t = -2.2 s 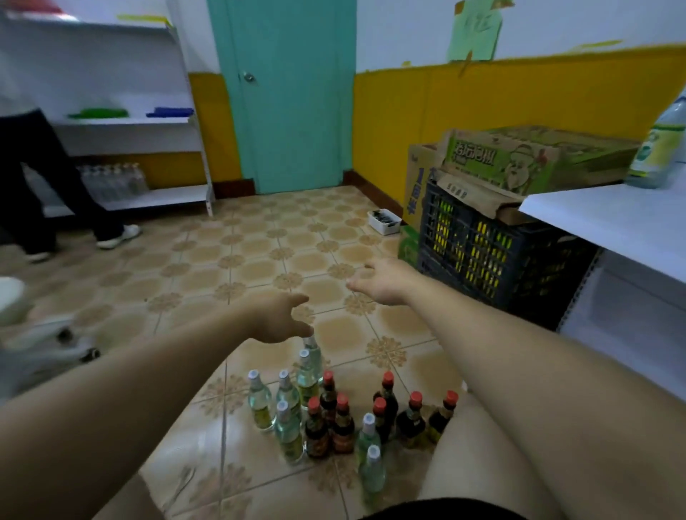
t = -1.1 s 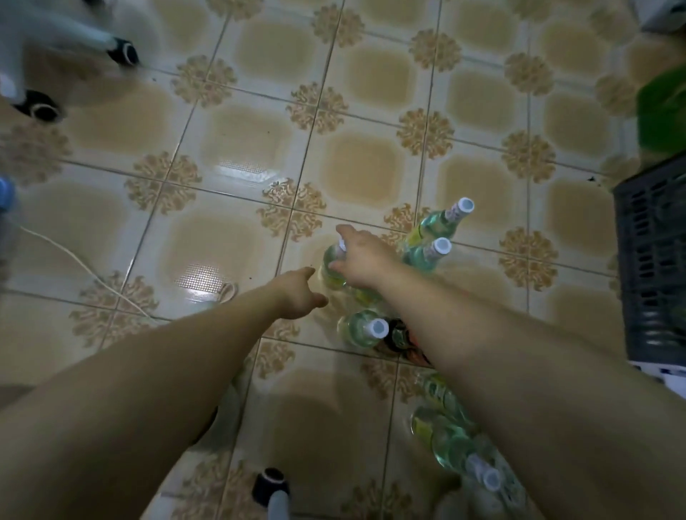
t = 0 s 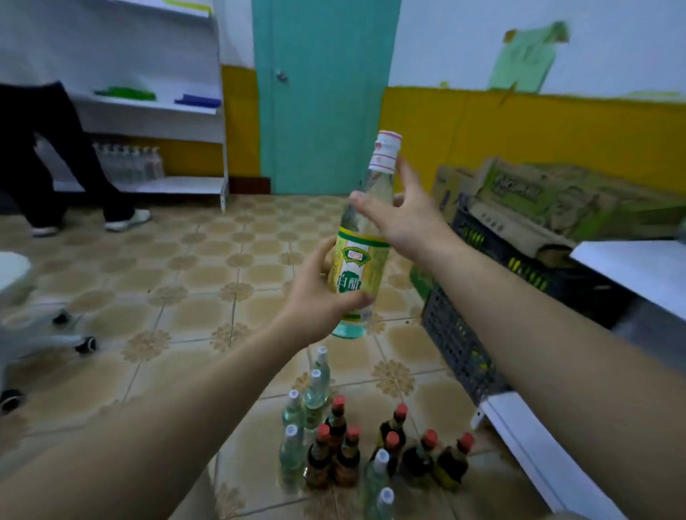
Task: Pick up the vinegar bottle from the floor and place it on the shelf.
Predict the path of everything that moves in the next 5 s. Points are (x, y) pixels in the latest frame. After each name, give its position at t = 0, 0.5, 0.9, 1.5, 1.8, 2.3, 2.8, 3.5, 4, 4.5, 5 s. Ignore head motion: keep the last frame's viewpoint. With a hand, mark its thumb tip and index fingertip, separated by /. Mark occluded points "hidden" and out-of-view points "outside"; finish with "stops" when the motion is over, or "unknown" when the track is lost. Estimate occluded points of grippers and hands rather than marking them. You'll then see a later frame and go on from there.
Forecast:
clear white vinegar bottle: (362, 247) outside outside outside outside outside stops
left hand: (369, 300)/(353, 242) (649, 328)/(643, 202) outside (677, 276)/(665, 263) outside/(673, 263) outside/(681, 272) outside/(683, 271) (658, 291)/(643, 260) (428, 368)/(414, 325) (321, 441)/(312, 403) (310, 440)/(300, 405)
right hand: (354, 182)/(383, 157) outside outside outside outside outside outside (679, 239)/outside (464, 299)/(479, 286) (343, 390)/(353, 377) (319, 432)/(322, 411)

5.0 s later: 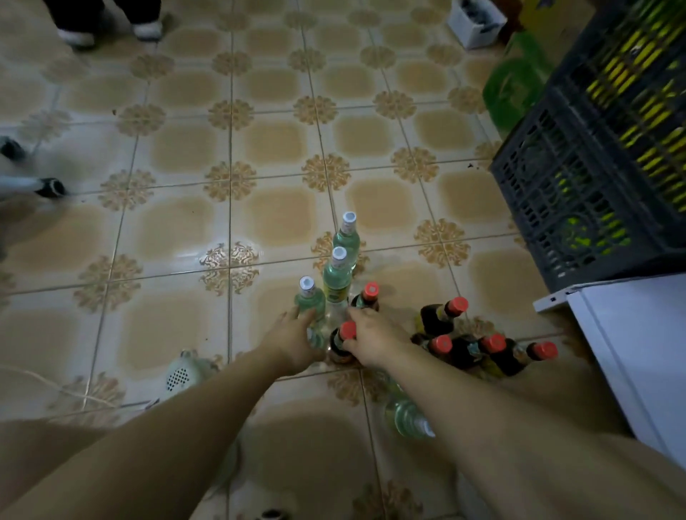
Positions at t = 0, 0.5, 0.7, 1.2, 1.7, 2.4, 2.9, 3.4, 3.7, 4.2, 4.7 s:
soy sauce bottle with orange-red label: (341, 343) (345, 337) (357, 326) hidden hidden hidden hidden hidden hidden hidden hidden
left hand: (328, 352)/(315, 300) (328, 353)/(323, 302) (339, 374)/(332, 284) unknown
right hand: (341, 340)/(346, 307) (349, 321)/(349, 306) (374, 296)/(376, 264) unknown

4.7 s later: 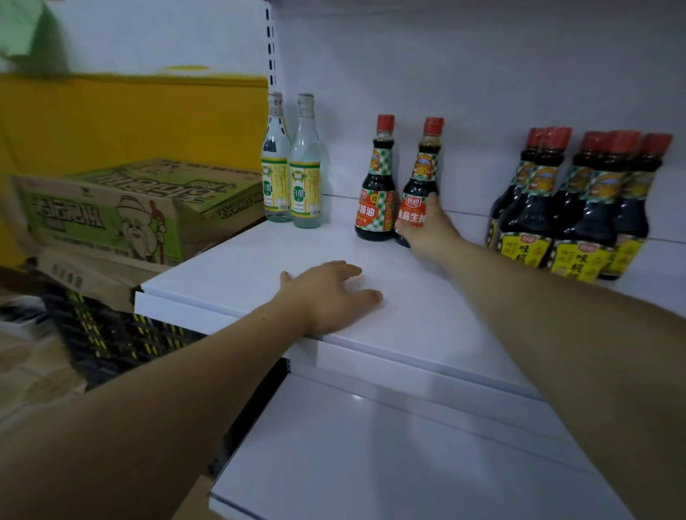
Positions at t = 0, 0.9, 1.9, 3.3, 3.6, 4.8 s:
clear white vinegar bottle: outside outside outside hidden hidden (270, 189)

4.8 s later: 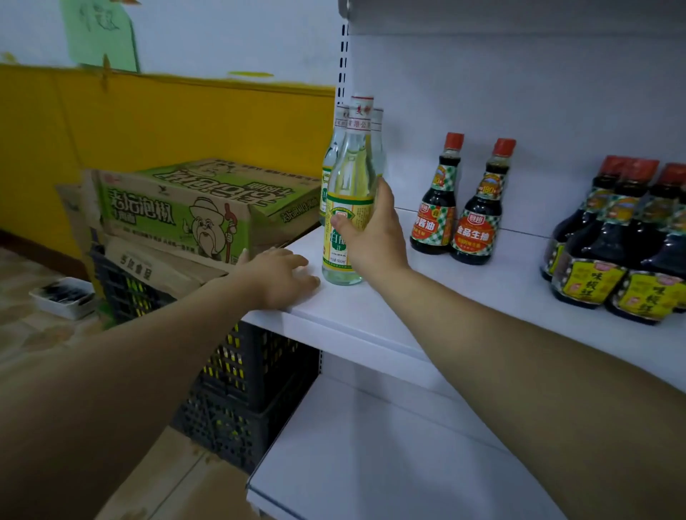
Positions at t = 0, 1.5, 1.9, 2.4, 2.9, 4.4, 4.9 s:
clear white vinegar bottle: (349, 202) (335, 182) stops
clear white vinegar bottle: outside outside outside outside outside hidden (346, 411)
left hand: (320, 276)/(308, 258) (265, 321)/(249, 281) outside unknown
right hand: (335, 212)/(372, 179) (296, 237)/(333, 203) outside/(82, 401) unknown

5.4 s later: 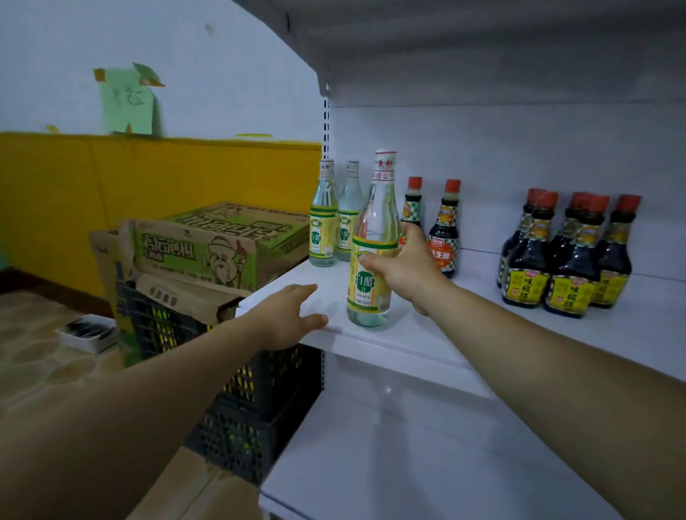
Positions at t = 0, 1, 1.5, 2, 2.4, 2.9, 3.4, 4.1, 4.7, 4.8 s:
clear white vinegar bottle: (374, 249) (351, 222) stops
left hand: (328, 312)/(317, 279) (332, 296)/(317, 279) (332, 295)/(317, 280) (322, 291)/(311, 269) (255, 364)/(242, 318) outside outside outside outside outside
right hand: (359, 258)/(385, 227) (339, 228)/(359, 220) (339, 225)/(359, 219) (331, 239)/(350, 229) (275, 304)/(306, 267) outside/(90, 488) outside outside outside outside

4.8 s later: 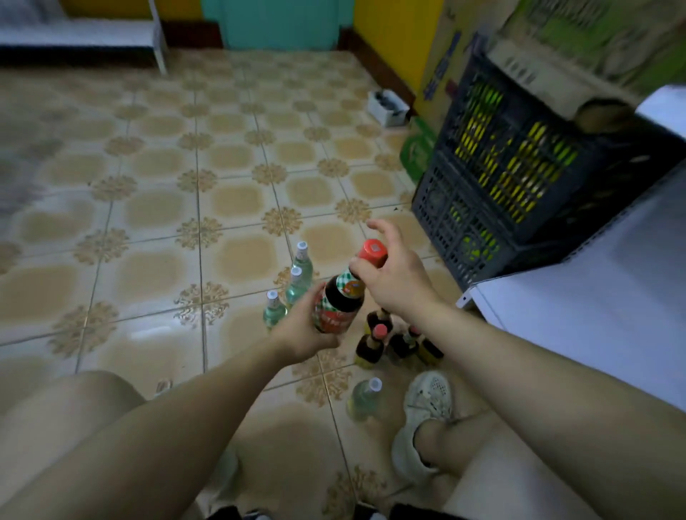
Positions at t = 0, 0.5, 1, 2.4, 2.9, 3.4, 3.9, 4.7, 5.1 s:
soy sauce bottle with orange-red label: (344, 294) (519, 145) outside outside outside outside outside outside hidden
left hand: (343, 343)/(334, 281) (508, 302)/(472, 166) outside outside outside outside outside (397, 278)/(382, 226) (321, 356)/(313, 317)
right hand: (350, 256)/(362, 219) outside outside outside outside outside outside (450, 206)/(478, 175) (344, 307)/(359, 286)

